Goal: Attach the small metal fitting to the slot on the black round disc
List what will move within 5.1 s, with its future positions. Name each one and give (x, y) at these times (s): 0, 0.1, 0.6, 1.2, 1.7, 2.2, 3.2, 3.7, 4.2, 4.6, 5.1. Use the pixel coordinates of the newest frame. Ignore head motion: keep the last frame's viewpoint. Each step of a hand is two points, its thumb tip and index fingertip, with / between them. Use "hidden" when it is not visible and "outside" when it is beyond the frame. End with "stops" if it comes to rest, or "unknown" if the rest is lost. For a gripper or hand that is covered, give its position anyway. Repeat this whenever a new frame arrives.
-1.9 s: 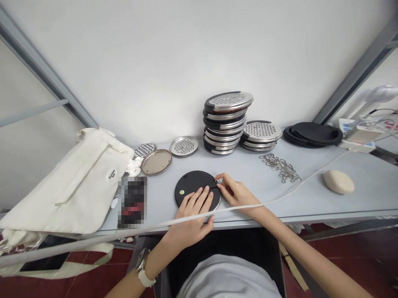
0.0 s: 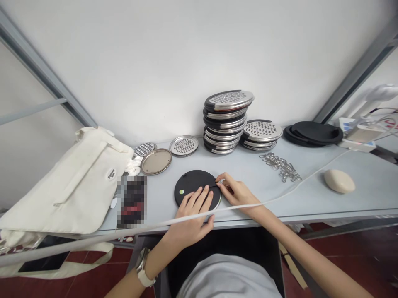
right hand: (219, 184)/(216, 183) (219, 183)/(217, 181) (220, 182)/(220, 186) (220, 181)/(216, 182) (220, 182)/(212, 179) (219, 186)/(210, 178) (219, 184)/(212, 180) (219, 184)/(214, 180) (219, 184)/(214, 180) (218, 184)/(214, 181) (221, 182)/(215, 174)

